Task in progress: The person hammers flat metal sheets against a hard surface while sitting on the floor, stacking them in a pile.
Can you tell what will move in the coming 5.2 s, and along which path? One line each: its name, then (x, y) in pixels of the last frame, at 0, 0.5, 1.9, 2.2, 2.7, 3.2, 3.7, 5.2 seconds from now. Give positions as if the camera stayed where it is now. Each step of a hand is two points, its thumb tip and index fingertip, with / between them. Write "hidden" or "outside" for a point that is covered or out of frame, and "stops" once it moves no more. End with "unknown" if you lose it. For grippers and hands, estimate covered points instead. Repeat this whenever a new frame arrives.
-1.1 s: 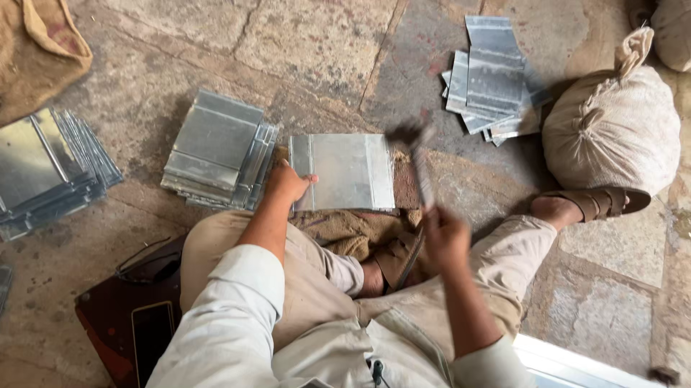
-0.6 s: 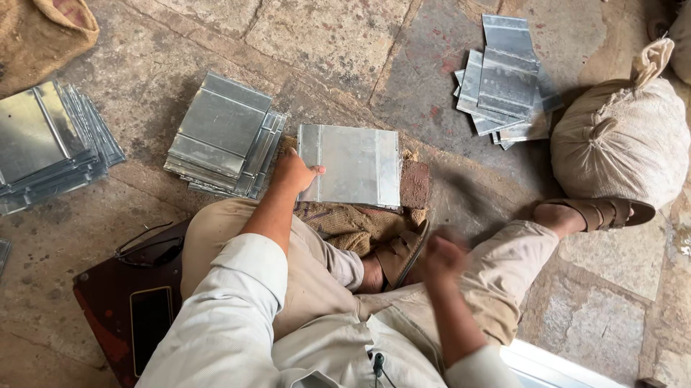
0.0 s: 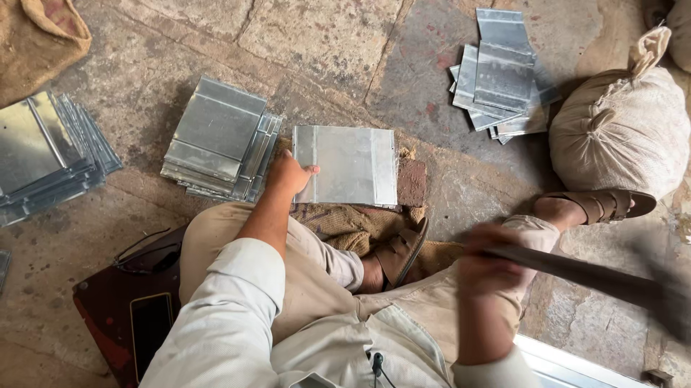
hammer: (599, 278) (562, 129) (449, 167) (565, 271) (522, 165) (400, 205) (428, 231) (415, 193)
flat metal sheet: (344, 165) (338, 167) (335, 166) (336, 165) (335, 164) (333, 164) (337, 163) (335, 175)
left hand: (319, 168)/(282, 151) (312, 171)/(278, 157) (309, 170)/(275, 155) (309, 170)/(276, 157) (307, 169)/(273, 155) (306, 168)/(274, 156) (306, 167)/(275, 155) (301, 164)/(289, 161)
right hand: (481, 235)/(470, 227) (540, 209)/(531, 210) (466, 212)/(468, 197) (493, 263)/(480, 242) (506, 232)/(495, 221) (414, 239)/(418, 232) (432, 254)/(429, 243) (413, 214)/(410, 220)

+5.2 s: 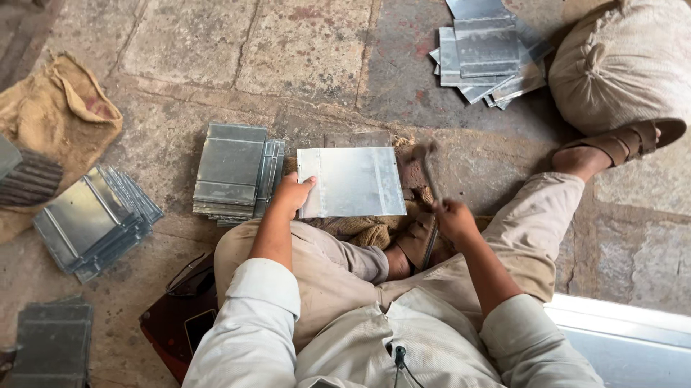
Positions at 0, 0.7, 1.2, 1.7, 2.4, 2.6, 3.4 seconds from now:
hammer: (431, 181) (425, 208) (446, 176) (404, 205) (462, 140) (434, 159) (445, 199)
flat metal sheet: (350, 182) (344, 167) (345, 170) (348, 175) (347, 173) (347, 174) (347, 179)
left hand: (315, 179)/(305, 179) (293, 176)/(290, 151) (319, 176)/(292, 168) (325, 173)/(293, 169) (325, 172)/(287, 162) (324, 172)/(285, 162) (297, 166)/(302, 173)
right hand: (433, 202)/(433, 208) (427, 213)/(419, 222) (452, 210)/(458, 201) (417, 227)/(421, 209) (451, 183)/(455, 173) (426, 183)/(428, 174) (438, 219)/(434, 219)

